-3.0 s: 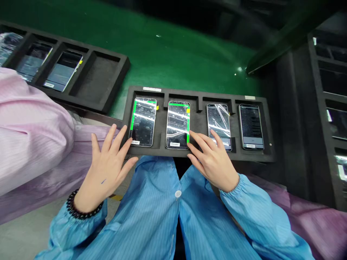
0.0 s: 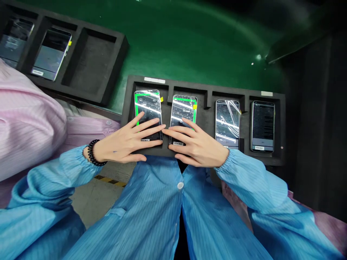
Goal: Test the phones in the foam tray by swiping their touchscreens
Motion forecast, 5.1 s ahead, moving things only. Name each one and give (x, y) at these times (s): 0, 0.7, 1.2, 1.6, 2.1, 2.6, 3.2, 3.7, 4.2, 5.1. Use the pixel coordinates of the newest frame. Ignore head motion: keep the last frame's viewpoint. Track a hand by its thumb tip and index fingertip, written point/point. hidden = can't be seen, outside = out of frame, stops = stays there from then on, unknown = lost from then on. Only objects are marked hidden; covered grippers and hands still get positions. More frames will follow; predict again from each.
left hand: (148, 160)/(165, 143) (150, 143)/(163, 134) (149, 131)/(162, 121) (151, 120)/(161, 111) (150, 103)/(159, 95) (149, 120)/(164, 110) (114, 75)/(134, 70) unknown
right hand: (175, 156)/(170, 148) (178, 139)/(171, 136) (179, 128)/(171, 124) (180, 116)/(173, 113) (180, 101)/(175, 98) (179, 115)/(173, 114) (178, 153)/(172, 146) (181, 152)/(172, 145) (208, 142)/(196, 135) (199, 109)/(195, 101)

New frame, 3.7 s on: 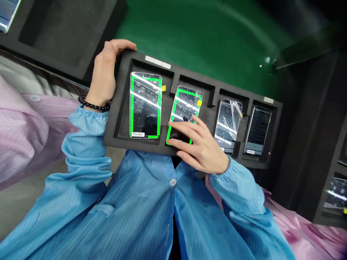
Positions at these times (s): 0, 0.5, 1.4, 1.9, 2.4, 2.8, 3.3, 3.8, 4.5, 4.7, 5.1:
right hand: (180, 152)/(171, 143) (210, 144)/(198, 134) (205, 107)/(200, 97) (215, 103)/(208, 95) (170, 112)/(165, 103) (140, 148)/(136, 140) (157, 147)/(154, 140) (161, 136)/(159, 132) (157, 137)/(135, 110) (146, 131)/(121, 107) (157, 141)/(154, 134)

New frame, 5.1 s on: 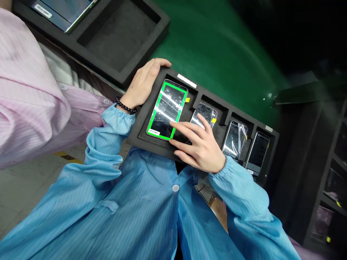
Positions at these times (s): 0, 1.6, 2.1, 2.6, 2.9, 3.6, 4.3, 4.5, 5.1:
right hand: (176, 150)/(172, 142) (194, 159)/(189, 150) (190, 164)/(183, 153) (192, 158)/(185, 149) (199, 150)/(191, 142) (208, 136)/(199, 131) (220, 122)/(211, 118) (221, 121)/(213, 117) (231, 118)/(219, 109)

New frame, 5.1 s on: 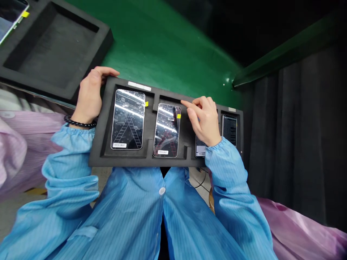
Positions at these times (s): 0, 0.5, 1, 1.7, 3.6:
right hand: (188, 108)/(180, 102) (163, 108)/(160, 105) (165, 115)/(162, 112) (172, 133)/(167, 127) unknown

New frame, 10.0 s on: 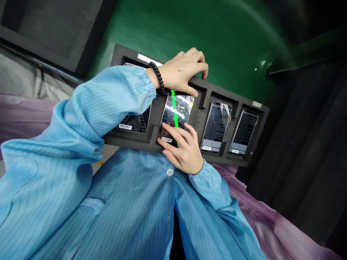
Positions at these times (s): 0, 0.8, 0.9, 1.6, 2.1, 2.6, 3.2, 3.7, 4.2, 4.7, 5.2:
left hand: (195, 96)/(203, 80) (210, 72)/(205, 74) (212, 65)/(205, 75) (213, 51)/(207, 74) (213, 49)/(208, 74) (212, 50)/(208, 73) (214, 36)/(210, 65) outside/(159, 7) outside/(162, 7) outside/(162, 7) outside/(161, 6)
right hand: (163, 150)/(157, 142) (164, 148)/(159, 142) (163, 149)/(158, 142) (176, 133)/(170, 128) (185, 122)/(179, 116) (195, 107)/(189, 103) (198, 102)/(192, 98) (229, 122)/(213, 111) (193, 111)/(189, 100) (175, 102)/(173, 89) (175, 109)/(174, 96)

